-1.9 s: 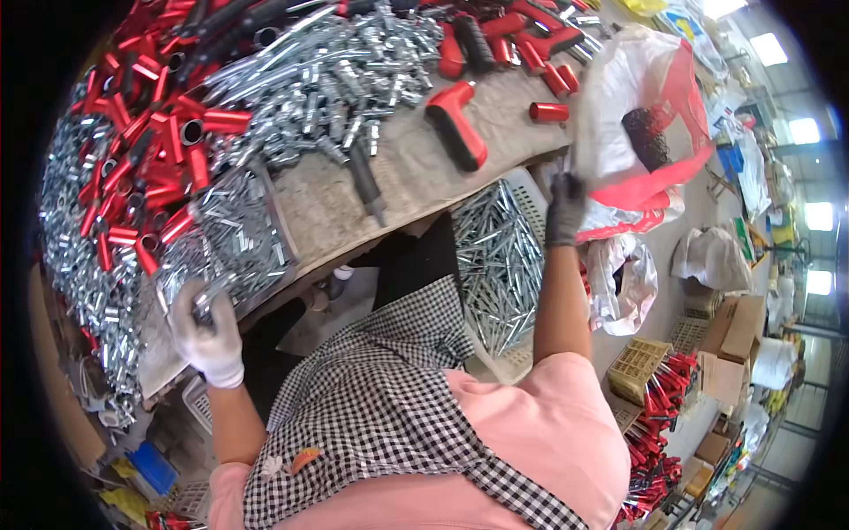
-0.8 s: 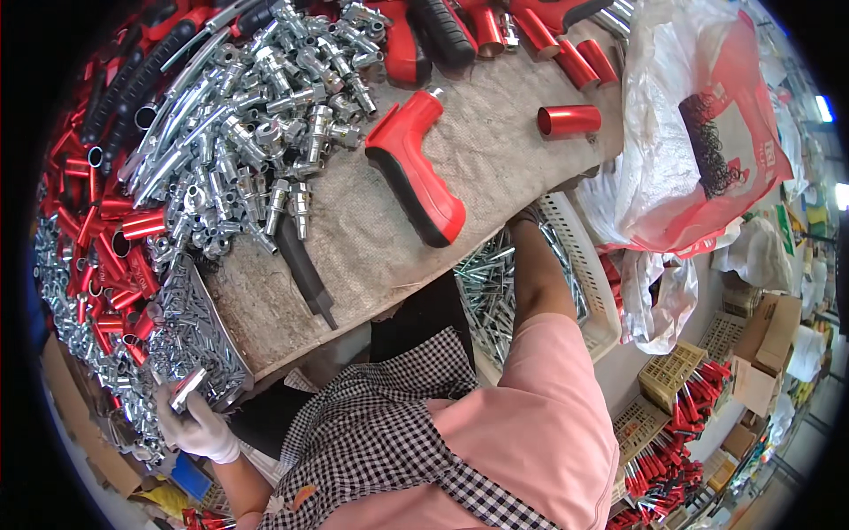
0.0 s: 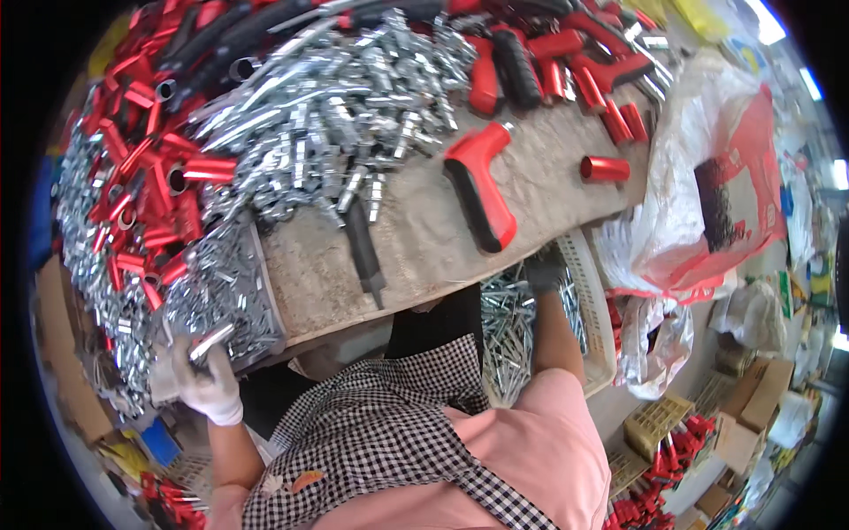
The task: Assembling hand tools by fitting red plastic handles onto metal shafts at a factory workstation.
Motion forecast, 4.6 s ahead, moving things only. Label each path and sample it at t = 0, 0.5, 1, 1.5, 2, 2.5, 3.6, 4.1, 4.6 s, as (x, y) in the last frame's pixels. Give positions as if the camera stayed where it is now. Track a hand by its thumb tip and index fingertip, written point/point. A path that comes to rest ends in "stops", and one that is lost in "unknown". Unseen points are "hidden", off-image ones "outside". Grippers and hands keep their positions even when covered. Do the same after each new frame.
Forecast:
short steel tube: (211, 342) (215, 355) (206, 350) (168, 376) (184, 404) (199, 433) (306, 300) (303, 337) (266, 427)
steel piston rod: hidden (582, 266) (355, 313) (177, 341) (243, 424) (251, 423) (349, 368) (360, 366) (286, 424)
left hand: (202, 349)/(187, 337) (217, 359)/(198, 354) (216, 359)/(189, 345) (159, 389)/(158, 358) (167, 418)/(171, 382) (187, 453)/(187, 404) (232, 349)/(213, 322) (205, 309)/(202, 283) (274, 439)/(256, 418)
right hand: (523, 250)/(538, 235) (542, 273)/(540, 237) (191, 144)/(193, 80) (164, 345)/(179, 334) (242, 433)/(242, 417) (252, 439)/(258, 418) (299, 324)/(286, 299) (345, 395)/(342, 335) (295, 443)/(241, 393)

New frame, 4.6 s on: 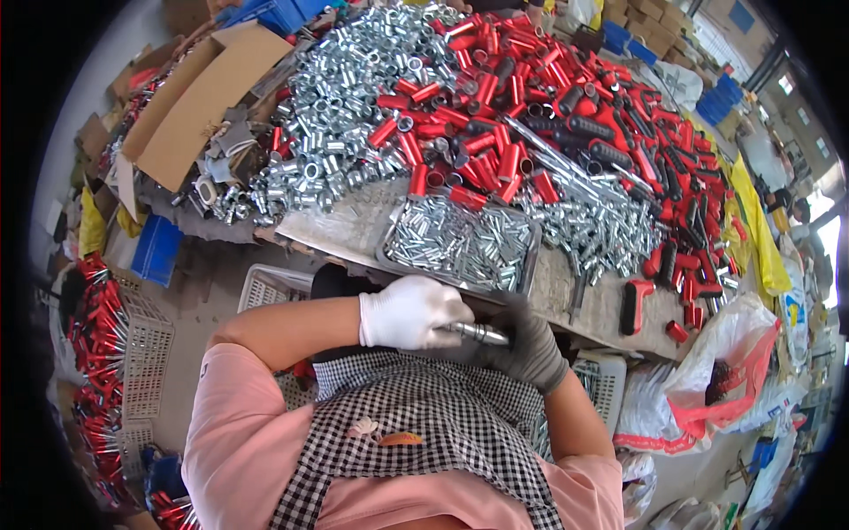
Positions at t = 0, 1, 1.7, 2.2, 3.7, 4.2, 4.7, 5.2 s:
short steel tube: (464, 330) (478, 304) (516, 264) (539, 244) (476, 301) (454, 326) hidden hidden
steel piston rod: (495, 338) (496, 314) (535, 291) (546, 268) (505, 327) (486, 340) hidden hidden
long steel barrel: hidden hidden hidden (552, 128) (410, 226) (403, 294) (428, 349) (452, 316)
left hand: (453, 343)/(463, 319) (454, 317)/(453, 292) (464, 371)/(464, 343) (556, 136)/(529, 116) (407, 230)/(405, 185) (395, 313)/(400, 281) (430, 340)/(423, 340) (417, 234)/(430, 225)
right hand: (471, 357)/(487, 296) (472, 324)/(482, 287) (524, 301)/(530, 281) (539, 268)/(538, 260) (492, 331)/(499, 310) (471, 346)/(478, 328) (418, 375)/(429, 331) (452, 341)/(447, 331)

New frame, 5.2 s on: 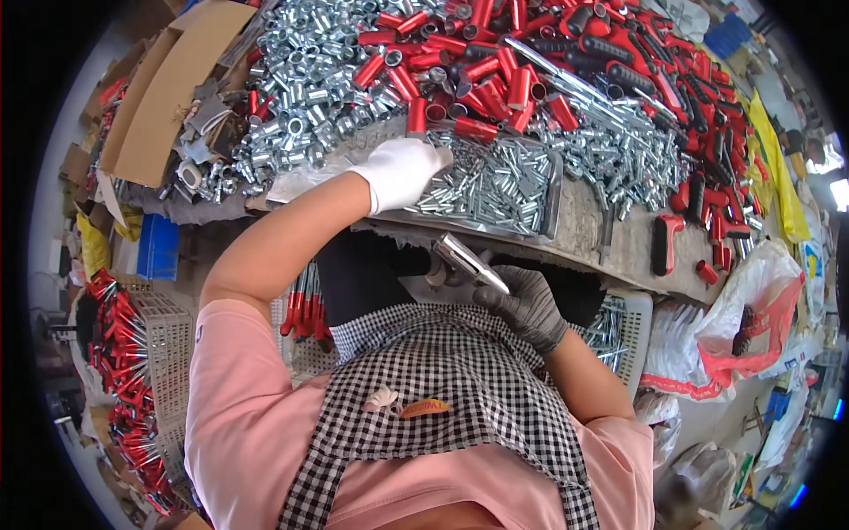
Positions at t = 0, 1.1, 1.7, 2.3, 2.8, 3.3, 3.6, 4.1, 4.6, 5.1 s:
long steel barrel: (472, 264) (466, 293) (464, 309) (457, 306) (475, 312) (471, 283) (513, 228) (489, 242) (425, 287) (392, 319)
red metal sleeve: hidden hidden hidden hidden hidden hidden hidden (439, 153) (403, 223) (390, 253)
left hand: (424, 175)/(437, 163) (456, 289)/(451, 281) (446, 323)/(446, 304) (448, 324)/(443, 292) (449, 323)/(452, 301) (448, 280)/(473, 252) (425, 67)/(388, 52) (419, 145)/(431, 117) (393, 216)/(411, 183) (387, 272)/(420, 246)
right hand: (475, 293)/(469, 281) (453, 316)/(462, 290) (454, 328)/(461, 295) (448, 329)/(458, 295) (482, 326)/(489, 294) (492, 320)/(485, 274) (522, 286)/(508, 252) (502, 301)/(483, 265) (426, 305)/(407, 289) (412, 99)/(414, 91)

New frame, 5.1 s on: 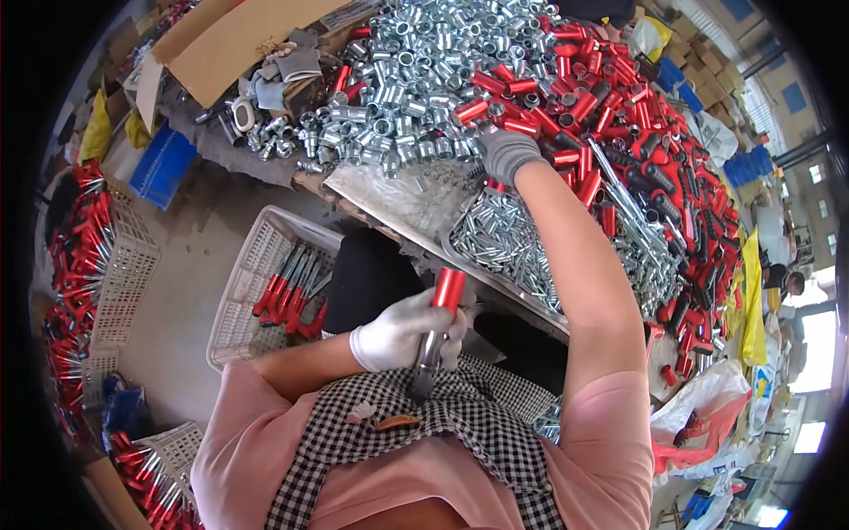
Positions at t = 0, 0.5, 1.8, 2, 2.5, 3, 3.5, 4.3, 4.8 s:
long steel barrel: (430, 352) (422, 335) hidden hidden hidden (420, 299) (412, 365) (413, 354) (427, 281)
red metal sleeve: (447, 293) (439, 268) (482, 304) (481, 300) (458, 300) (475, 322) (467, 374) (471, 367) (487, 321)
red and black pistol-grip handle: hidden hidden hidden (668, 184) (681, 240) (565, 353) (543, 370) (540, 364) (531, 358)
black coil spring: hidden hidden (500, 299) (499, 292) (486, 293) (510, 332) hidden hidden hidden
left hand: (446, 311)/(470, 294) (460, 299)/(456, 301) (491, 326)/(483, 308) (486, 324)/(476, 307) (467, 317)/(461, 300) (462, 320)/(459, 306) (445, 394)/(439, 381) (448, 389)/(442, 378) (465, 314)/(463, 301)
right hand: (483, 151)/(485, 143) (528, 148)/(522, 142) (662, 198)/(684, 206) (659, 180)/(682, 204) (684, 246)/(677, 227) (548, 371)/(545, 332) (517, 390)/(502, 378) (512, 386)/(497, 363) (521, 359)/(505, 337)

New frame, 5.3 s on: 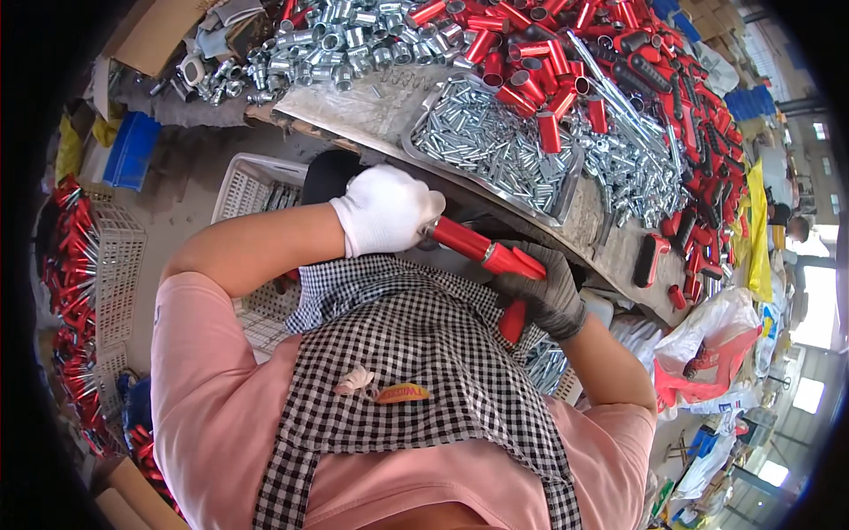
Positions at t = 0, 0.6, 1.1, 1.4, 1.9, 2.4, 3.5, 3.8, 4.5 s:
long steel barrel: (391, 209) (380, 309) (377, 310) (389, 257) (386, 220) (381, 274) (384, 264) (379, 238) (381, 218)
red metal sleeve: (460, 238) (447, 312) (441, 310) (456, 275) (455, 248) (434, 276) (435, 278) (439, 262) (453, 247)
red and black pistol-grip handle: (520, 276) (538, 276) (534, 268) (520, 296) (519, 289) (492, 291) (505, 286) (496, 290) (511, 274)
left hand: (426, 223)/(414, 215) (402, 336)/(396, 325) (396, 336)/(389, 324) (426, 297)/(412, 280) (415, 237)/(412, 226) (413, 288)/(414, 265) (415, 293)/(406, 283) (419, 268)/(399, 255) (420, 246)/(407, 236)
right hand: (503, 279)/(490, 253) (513, 324)/(483, 310) (509, 324)/(479, 314) (508, 309)/(486, 270) (505, 278)/(491, 273) (474, 285)/(470, 287) (488, 301)/(464, 277) (484, 296)/(473, 257) (493, 288)/(487, 245)

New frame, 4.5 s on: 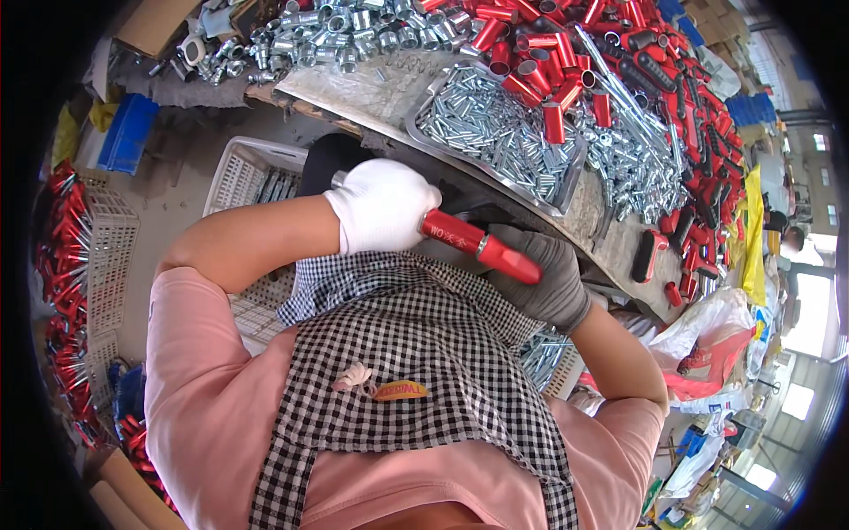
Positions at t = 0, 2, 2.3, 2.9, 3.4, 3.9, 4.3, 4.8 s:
long steel barrel: (381, 201) (394, 190) (386, 243) (383, 180) (458, 113) (455, 206) (450, 223) (430, 211)
red metal sleeve: (454, 232) (461, 235) (452, 257) (442, 224) (416, 190) (383, 244) hidden hidden
red and black pistol-grip handle: (512, 261) (508, 279) (520, 263) (488, 257) (414, 243) (356, 253) hidden hidden
left hand: (420, 230)/(407, 220) (424, 222)/(419, 209) (421, 264)/(413, 252) (421, 206)/(413, 195) (459, 107)/(476, 131) (464, 217)/(460, 225) (471, 241)/(473, 213) (457, 228)/(470, 191)
right hand: (493, 275)/(489, 231) (487, 286)/(482, 249) (496, 276)/(490, 245) (469, 284)/(469, 230) (460, 262)/(466, 208) (608, 195)/(614, 193) (494, 219)/(489, 195) (433, 47)/(461, 26)

